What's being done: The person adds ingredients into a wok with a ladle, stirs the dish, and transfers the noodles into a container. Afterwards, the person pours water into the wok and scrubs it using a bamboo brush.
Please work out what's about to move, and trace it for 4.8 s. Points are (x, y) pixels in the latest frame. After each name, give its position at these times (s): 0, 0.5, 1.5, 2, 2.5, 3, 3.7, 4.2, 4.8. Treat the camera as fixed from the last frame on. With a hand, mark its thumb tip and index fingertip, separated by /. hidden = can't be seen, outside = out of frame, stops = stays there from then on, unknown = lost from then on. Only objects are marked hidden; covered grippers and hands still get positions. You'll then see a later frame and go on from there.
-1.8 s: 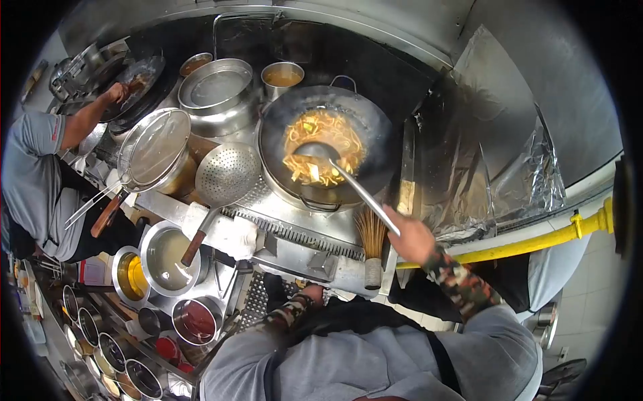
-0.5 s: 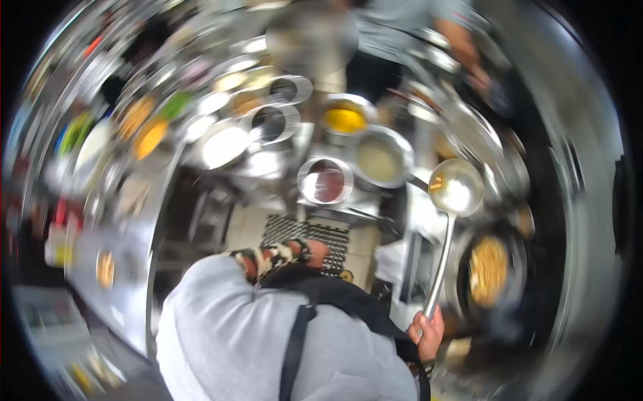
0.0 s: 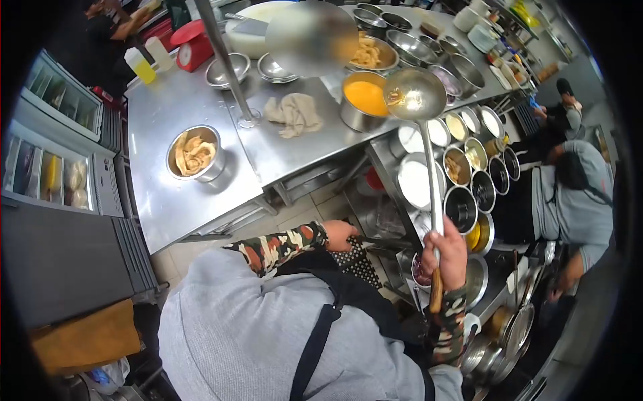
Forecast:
long steel ladle with wooden handle: (428, 150) (407, 132) (406, 129) (418, 196) (420, 287) (465, 356) (463, 379) (459, 381) (477, 384)
left hand: (347, 248)/(355, 234) (319, 230)/(325, 216) (317, 224)/(325, 209) (332, 240)/(339, 226) (344, 243)/(350, 241) (333, 286)/(336, 291) (390, 251)/(389, 259) (412, 266)/(414, 279) (410, 261)/(413, 271)
right hand: (433, 233)/(433, 210) (414, 185)/(417, 166) (427, 176)/(424, 174) (430, 265)/(424, 248) (406, 332)/(404, 318) (449, 368)/(452, 362) (455, 383)/(453, 383) (449, 388)/(449, 386) (466, 387)/(464, 390)

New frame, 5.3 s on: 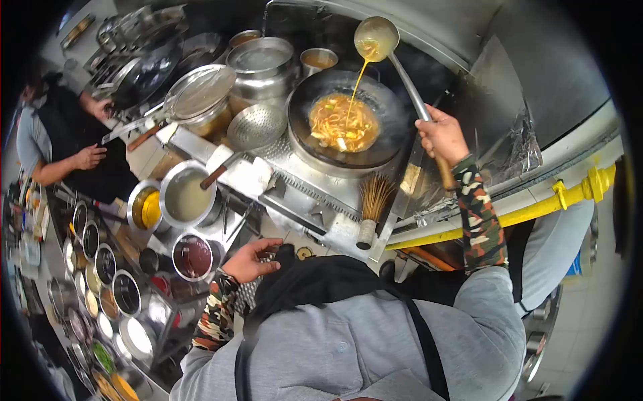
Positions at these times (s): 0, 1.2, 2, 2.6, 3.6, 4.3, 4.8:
long steel ladle with wooden handle: (406, 82) (345, 187) (345, 187) (345, 187) (364, 137) (386, 133) (368, 138)
handful of chopped green onions: hidden hidden (107, 352) (102, 362) (190, 115) (348, 121) (348, 121)
left hand: (278, 266)/(280, 240) (99, 364)/(95, 361) (101, 359)/(96, 356) (95, 365)/(94, 365) (176, 125)/(175, 116) (327, 114)/(332, 101) (176, 360)/(175, 356)
right hand: (418, 124)/(417, 108) (287, 258)/(286, 237) (288, 282)/(290, 264) (305, 266)/(305, 248) (371, 169)/(382, 163) (398, 170)/(404, 153) (367, 163)/(370, 140)

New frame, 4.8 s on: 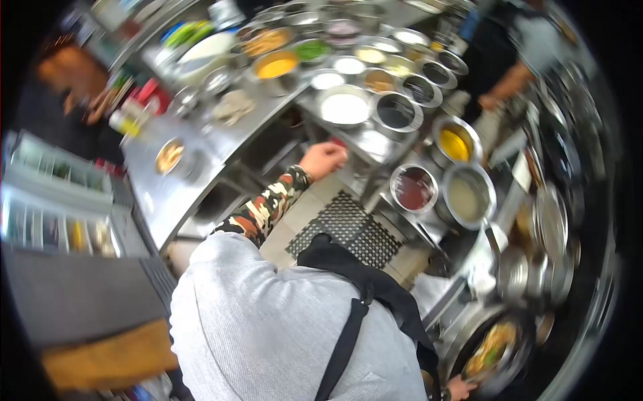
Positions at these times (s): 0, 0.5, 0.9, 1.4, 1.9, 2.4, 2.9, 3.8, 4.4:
long steel ladle with wooden handle: (486, 373) hidden hidden hidden (483, 372) (471, 399) (492, 375) (476, 159) (452, 152)
small steel bowl for chicken pieces: (173, 157) (172, 161) (162, 159) (187, 130) (528, 282) (547, 344) (487, 232) (186, 102) hidden
left hand: (343, 155)/(345, 154) (159, 169)/(165, 173) (152, 169)/(155, 169) (168, 142)/(170, 140) (533, 264)/(529, 259) (545, 350)/(547, 348) (487, 206)/(484, 210) (213, 92)/(201, 95) (221, 22)/(206, 20)
right hand: (468, 371)/(486, 375) (487, 243)/(514, 234) (486, 268)/(511, 263) (497, 317)/(511, 315) (455, 383)/(458, 386) outside (459, 382)/(467, 378) (456, 185)/(456, 181) (440, 160)/(442, 162)

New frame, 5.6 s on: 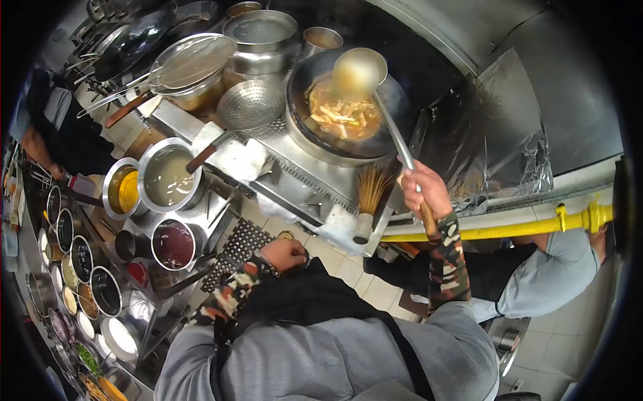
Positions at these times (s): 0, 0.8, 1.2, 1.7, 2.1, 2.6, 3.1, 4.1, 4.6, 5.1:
long steel ladle with wooden handle: (390, 125) (394, 160) (373, 118) (379, 106) (361, 105) (392, 152) (411, 130) (371, 128) (376, 159) (375, 149)
white cloth: (243, 159) (243, 159) (243, 159) (243, 159) (243, 159) (243, 159) (247, 160) (329, 150) (336, 164) (322, 180)
left hand: (304, 259)/(301, 252) (291, 231)/(294, 229) (245, 151)/(240, 150) (303, 245)/(312, 239) (321, 248)/(322, 243) (268, 220)/(271, 217) (258, 168)/(243, 155) (331, 135)/(339, 147) (338, 149)/(347, 159) (329, 169)/(328, 177)
right hand: (406, 171)/(399, 158) (428, 212)/(430, 189) (387, 161)/(393, 145) (388, 139)/(390, 136) (375, 137)/(376, 128) (429, 211)/(428, 187) (445, 181)/(444, 155) (396, 182)/(397, 158) (398, 209)/(402, 185) (395, 205)/(399, 181)

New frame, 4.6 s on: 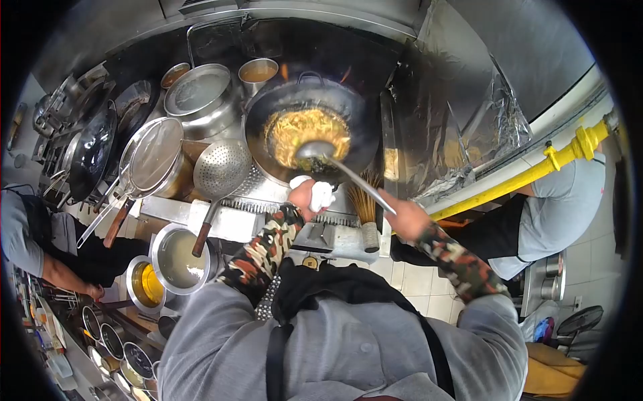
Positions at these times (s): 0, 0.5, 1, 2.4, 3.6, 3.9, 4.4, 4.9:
long steel ladle with wooden handle: (352, 176) (346, 169) (372, 196) (352, 186) (332, 198) (348, 188) (363, 208) outside
black wok: (309, 135) (309, 141) (312, 132) (319, 152) (311, 152) (308, 160) (278, 215) outside
white cloth: (318, 194) (312, 217) (312, 186) (306, 225) (304, 237) (313, 245) (349, 300) (364, 398)
stir-fried noodles: (306, 136) (301, 139) (306, 133) (316, 153) (304, 155) (303, 168) (276, 224) outside
left hand: (315, 180)/(326, 186) (313, 203)/(315, 212) (305, 169)/(317, 174) (308, 210)/(313, 210) (308, 223)/(312, 219) (312, 232)/(315, 228) (339, 308)/(334, 298) (404, 380)/(393, 384)
right hand: (390, 214)/(385, 189) (385, 213)/(380, 188) (412, 235)/(409, 214) (361, 195)/(360, 200) (352, 217)/(335, 235) (363, 206)/(369, 208) (391, 213)/(378, 219) (373, 373)/(366, 372)

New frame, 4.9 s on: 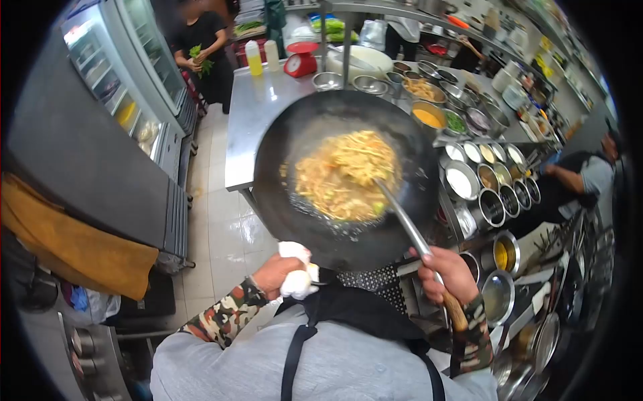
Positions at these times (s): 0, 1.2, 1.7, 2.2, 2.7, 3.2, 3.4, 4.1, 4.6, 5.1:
long steel ladle with wooden handle: (400, 213) (299, 103) (308, 114) (303, 112) (283, 91) (292, 91) (295, 107) (300, 102) (285, 78) (303, 103)
black wok: (347, 180) (225, 81) (231, 93) (232, 96) (232, 85) (231, 82) (230, 84) stops
white cloth: (295, 273) (238, 138) (239, 139) (241, 141) (242, 142) (244, 138) (243, 138) (239, 141) (238, 143) (244, 140)
stir-fried noodles: (346, 175) (225, 88) (231, 95) (232, 97) (237, 96) (236, 93) (232, 93) (229, 90) (238, 96) (233, 92)
left hand: (268, 318)/(277, 307) (236, 131)/(238, 128) stops
right hand: (404, 331)/(391, 324) (327, 117)/(325, 122) (341, 142)/(341, 130) (348, 141)/(342, 123) (324, 116)/(317, 98) (329, 113)/(321, 95) (337, 130)/(331, 112) (352, 108)/(333, 97) (322, 101)/(315, 83) (354, 123)/(341, 101)

